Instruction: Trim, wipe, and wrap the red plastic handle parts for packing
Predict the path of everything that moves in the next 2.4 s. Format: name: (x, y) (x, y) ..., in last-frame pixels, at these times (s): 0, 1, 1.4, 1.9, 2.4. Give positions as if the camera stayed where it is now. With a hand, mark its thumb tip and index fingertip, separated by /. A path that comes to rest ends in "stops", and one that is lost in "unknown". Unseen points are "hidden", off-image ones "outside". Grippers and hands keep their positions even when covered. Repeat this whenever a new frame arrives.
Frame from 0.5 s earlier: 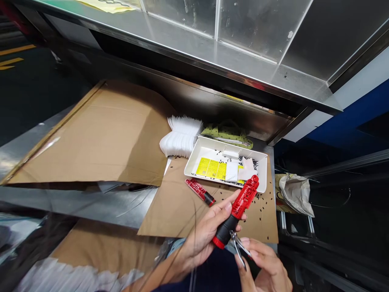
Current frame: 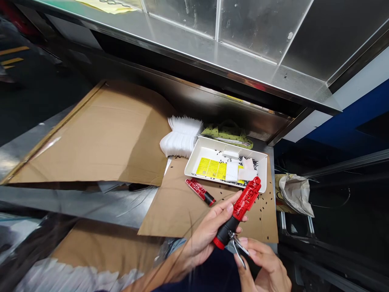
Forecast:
metal nail clippers: (238, 247) (239, 251) (256, 258) (242, 249) (270, 254)
left hand: (239, 204)/(243, 194) (239, 208)/(244, 195) (239, 205)/(246, 195) (236, 203)/(245, 197) (231, 200)/(243, 195)
right hand: (240, 252)/(244, 258) (240, 256)/(245, 264) (253, 265)/(261, 269) (243, 256)/(250, 260) (267, 261)/(280, 261)

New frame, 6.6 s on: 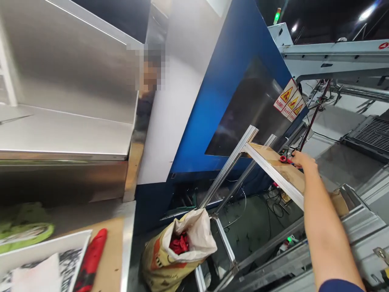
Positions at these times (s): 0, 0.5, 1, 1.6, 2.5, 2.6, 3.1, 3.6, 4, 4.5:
red handle shell with black grip: (286, 160) (279, 168) (265, 185) hidden hidden hidden hidden hidden hidden hidden
right hand: (289, 156)/(292, 155) (282, 149)/(284, 149) (284, 202)/(279, 190) unknown

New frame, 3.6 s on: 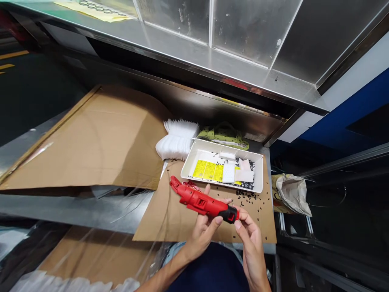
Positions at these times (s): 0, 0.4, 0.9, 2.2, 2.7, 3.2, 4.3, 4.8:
red handle shell with black grip: (208, 204) (206, 198) (210, 208) (203, 191) (221, 203) (224, 209) (225, 213) (226, 213)
metal nail clippers: hidden (234, 212) hidden (231, 210) (251, 227) (239, 245) (232, 251) (230, 251)
left hand: (220, 215)/(217, 190) (212, 204)/(206, 183) (223, 218)/(216, 189) (195, 188)/(207, 179) (214, 200)/(223, 186) (218, 206)/(227, 188) (219, 213)/(234, 194) (220, 215)/(234, 193)
right hand: (236, 221)/(231, 215) (247, 214)/(241, 217) (234, 217)/(227, 207) (229, 210)/(229, 210) (249, 238)/(259, 228) (238, 253)/(250, 251) (233, 261)/(242, 261) (231, 259)/(240, 259)

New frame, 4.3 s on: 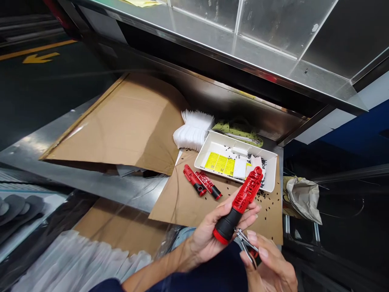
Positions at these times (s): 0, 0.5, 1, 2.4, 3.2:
metal nail clippers: (246, 244) (243, 245) (250, 249) (261, 254) (249, 248)
left hand: (234, 205)/(249, 188) (236, 207)/(249, 187) (237, 207)/(252, 193) (238, 203)/(254, 192) (241, 208)/(255, 193)
right hand: (246, 255)/(256, 256) (245, 252)/(255, 254) (255, 256)/(261, 265) (260, 262)/(269, 266) (251, 252)/(259, 256)

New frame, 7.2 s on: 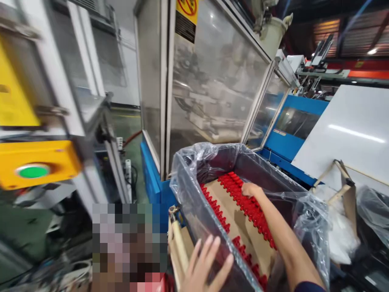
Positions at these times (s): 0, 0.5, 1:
plain red plastic shell: hidden (243, 243) (232, 215)
right hand: (239, 192)/(241, 189) (231, 221)/(234, 218) (231, 200)/(233, 198)

